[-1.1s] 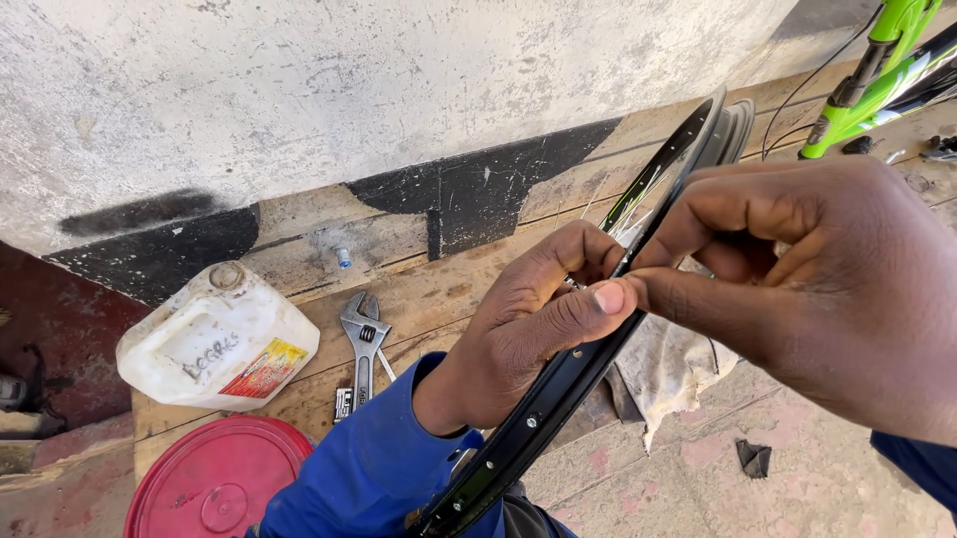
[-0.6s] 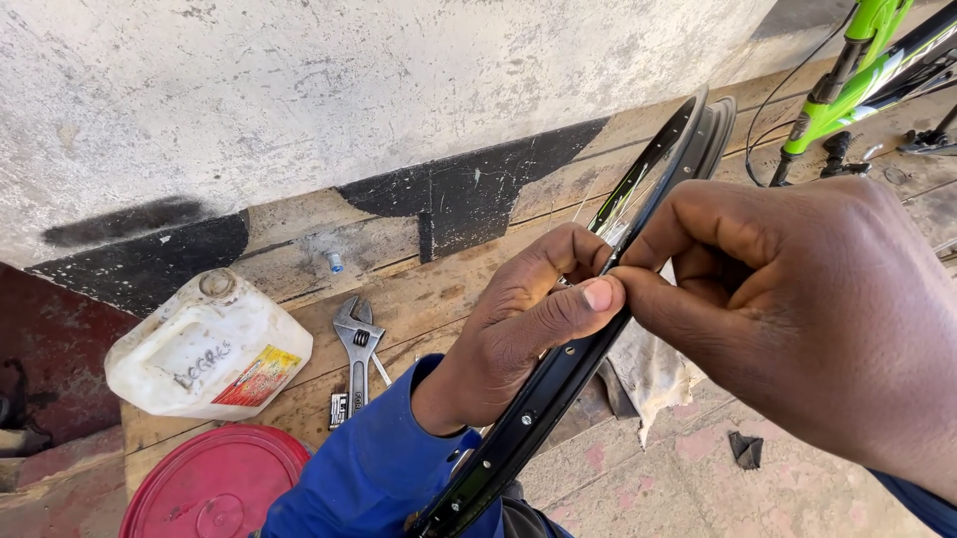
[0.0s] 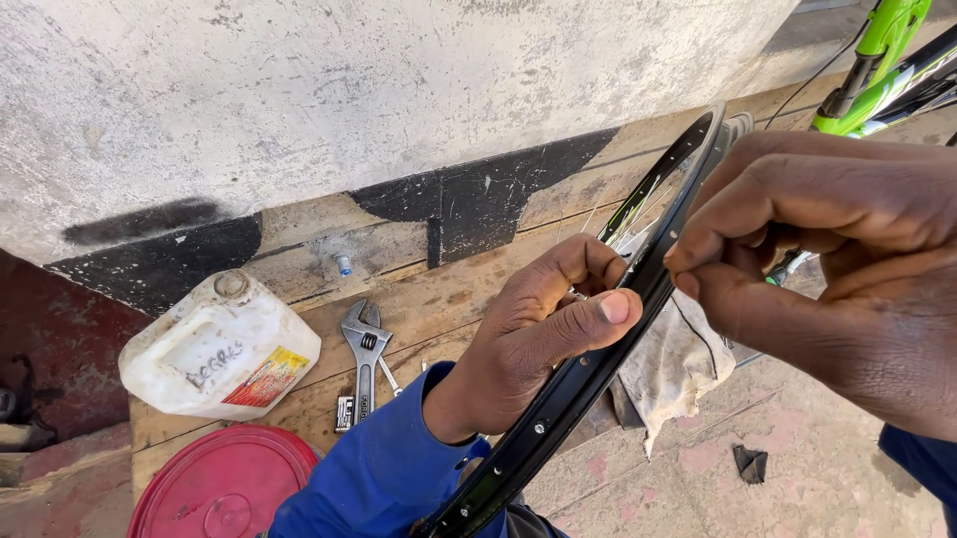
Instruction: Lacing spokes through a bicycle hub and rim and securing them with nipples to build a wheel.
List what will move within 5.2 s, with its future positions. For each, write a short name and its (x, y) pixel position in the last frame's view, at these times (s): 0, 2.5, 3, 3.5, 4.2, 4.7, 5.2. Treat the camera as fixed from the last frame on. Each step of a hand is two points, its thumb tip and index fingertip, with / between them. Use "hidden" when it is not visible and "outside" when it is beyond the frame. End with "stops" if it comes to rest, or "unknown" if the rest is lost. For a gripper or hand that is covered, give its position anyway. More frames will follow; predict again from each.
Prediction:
black bicycle wheel with spokes: (606, 321) (654, 312) (648, 309) (631, 287) (634, 290) (640, 287) (624, 287)
left hand: (625, 299)/(609, 303) (671, 339)/(678, 325) (656, 335)/(661, 326) (638, 314)/(649, 314) (636, 307)/(646, 324) (640, 277)/(660, 296) (645, 221)/(666, 256)

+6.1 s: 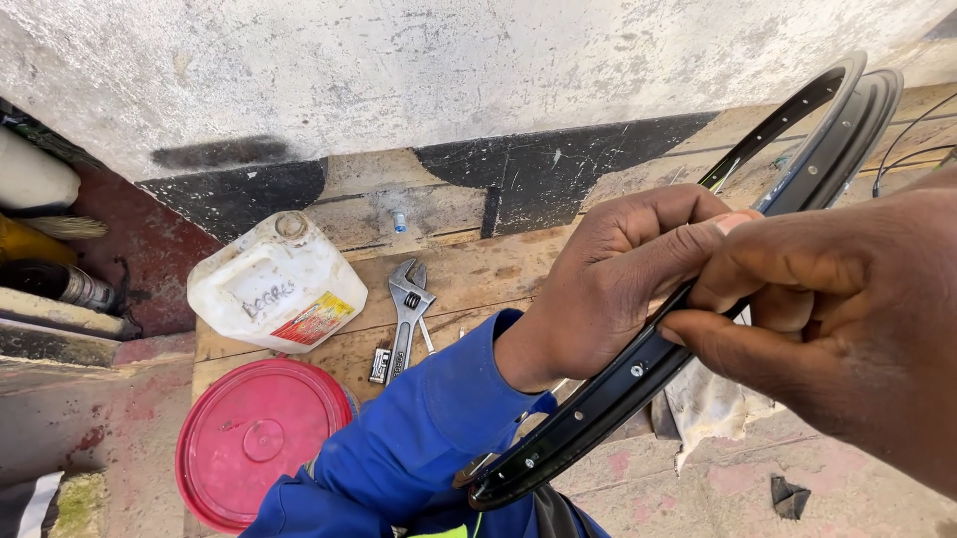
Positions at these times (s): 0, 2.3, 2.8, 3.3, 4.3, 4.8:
black bicycle wheel with spokes: (688, 291) (709, 308) (727, 304) (704, 294) (720, 302) (716, 306)
left hand: (728, 221)/(761, 258) (721, 306)/(733, 310) (729, 312)/(734, 304) (723, 302)/(721, 283) (744, 316)/(720, 322) (751, 321)/(724, 338)

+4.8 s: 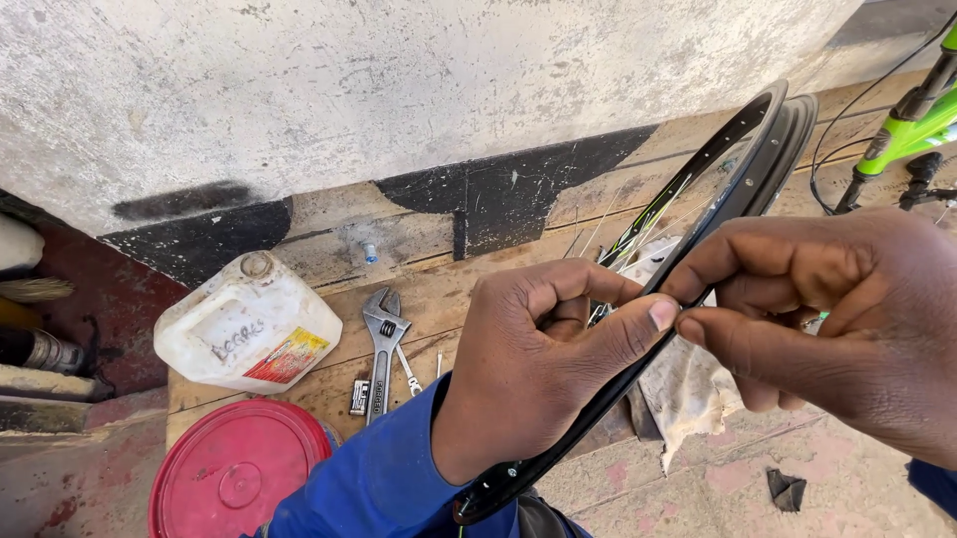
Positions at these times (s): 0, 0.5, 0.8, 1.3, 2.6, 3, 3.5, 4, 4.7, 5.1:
black bicycle wheel with spokes: (643, 299) (635, 305) (641, 305) (637, 312) (648, 315) (654, 307) (687, 313) (708, 308) (684, 288) (683, 292)
left hand: (664, 307)/(649, 327) (623, 278)/(571, 353) (629, 307)/(644, 304) (642, 343)/(672, 300) (664, 334)/(691, 306) (687, 324)/(748, 275) (739, 274)/(780, 258) (797, 277)/(838, 247) (776, 282)/(817, 250) (781, 292)/(818, 265)
right hand: (677, 322)/(658, 320) (705, 272)/(695, 274) (713, 269)/(706, 263) (730, 264)/(723, 259) (738, 256)/(747, 279) (793, 206)/(801, 200) (832, 242)/(846, 221) (890, 255)/(887, 234) (875, 226)/(898, 205) (862, 239)/(883, 227)

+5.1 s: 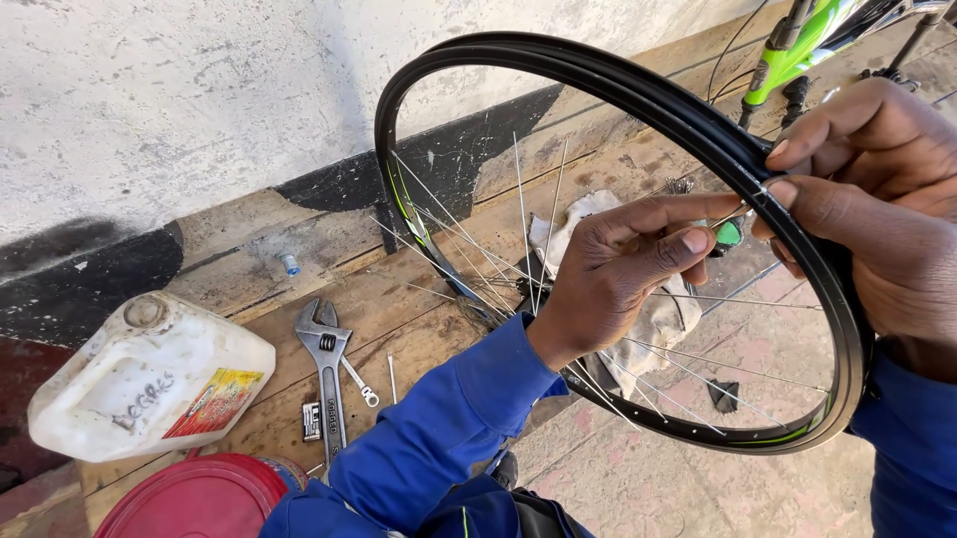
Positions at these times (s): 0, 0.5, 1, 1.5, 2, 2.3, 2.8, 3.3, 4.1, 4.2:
black bicycle wheel with spokes: (613, 254) (608, 255) (606, 251) (595, 253) (594, 262) (601, 264) (601, 276) (604, 281) (602, 295) (603, 299)
left hand: (704, 240)/(733, 206) (691, 238)/(724, 201) (692, 237)/(722, 206) (685, 240)/(717, 208) (710, 242)/(710, 208) (717, 246)/(715, 223) (713, 261)/(718, 232) (712, 261)/(725, 253) (695, 262)/(728, 273) (696, 267)/(725, 277)
right hand: (768, 173)/(785, 159) (765, 170)/(785, 157) (757, 181)/(768, 159) (752, 188)/(761, 174) (741, 204)/(779, 187) (742, 207)/(775, 198) (762, 217)/(753, 211) (764, 228)/(750, 229) (759, 244)/(740, 246) (759, 246)/(741, 251)

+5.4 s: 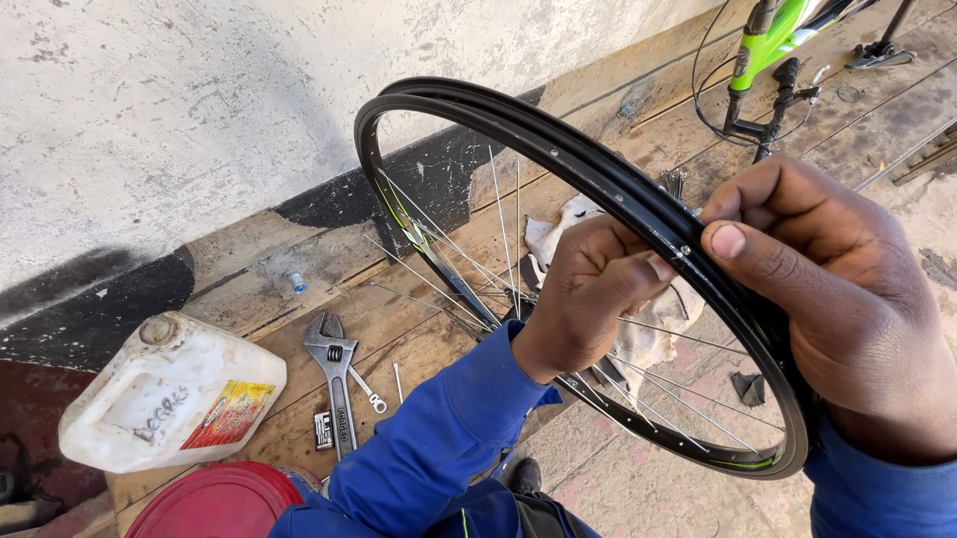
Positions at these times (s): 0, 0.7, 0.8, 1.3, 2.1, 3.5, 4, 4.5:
black bicycle wheel with spokes: (576, 281) (580, 283) (579, 281) (637, 280) (531, 239) (513, 264) (493, 259) (496, 263)
left hand: (674, 263)/(696, 257) (669, 252)/(687, 256) (667, 249)/(688, 263) (647, 259)/(662, 217) (482, 267)/(514, 225) (496, 290)/(460, 284) (490, 282)/(494, 293) (495, 291)/(500, 312)
right hand: (717, 229)/(707, 229) (720, 226)/(711, 229) (723, 226)/(717, 226) (804, 205)/(791, 190) (535, 241)/(521, 219) (480, 300)/(496, 317) (549, 317)/(549, 307) (543, 338)/(539, 339)

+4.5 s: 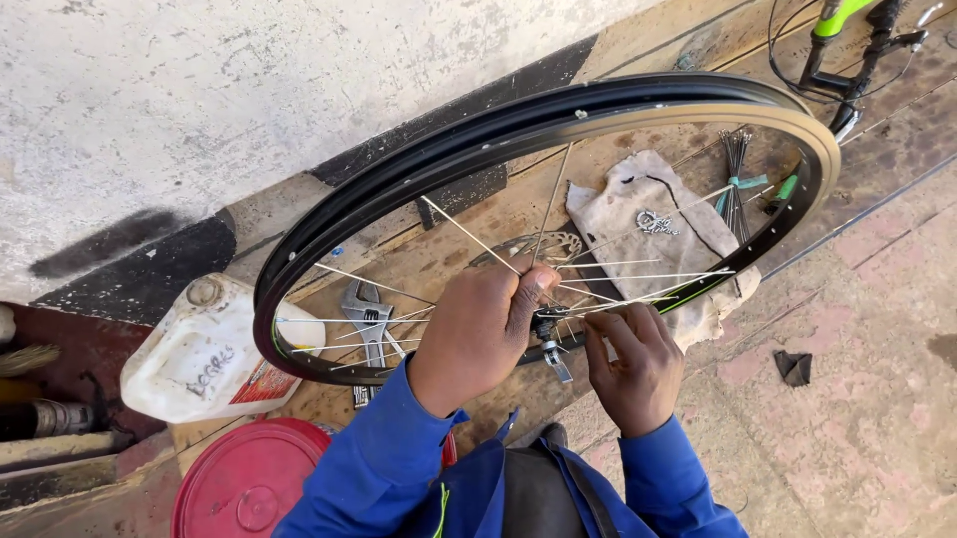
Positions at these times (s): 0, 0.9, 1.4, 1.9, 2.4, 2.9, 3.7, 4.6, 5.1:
black bicycle wheel with spokes: (546, 239) (559, 257) (560, 262) (558, 252) (557, 249) (553, 251) (549, 252) (545, 248) (545, 256)
left hand: (548, 272)/(550, 294) (557, 311)/(561, 309) (549, 323)/(550, 317) (548, 315)/(551, 313) (550, 312)/(552, 312) (549, 312)/(553, 312) (548, 307)/(551, 310) (546, 309)/(548, 315) (544, 314)/(548, 318)
right hand: (591, 319)/(587, 320) (596, 295)/(583, 297) (611, 310)/(617, 315) (578, 318)/(557, 322) (595, 310)/(574, 321) (577, 306)/(555, 315) (572, 309)/(553, 319) (589, 299)/(583, 301) (579, 309)/(564, 313)

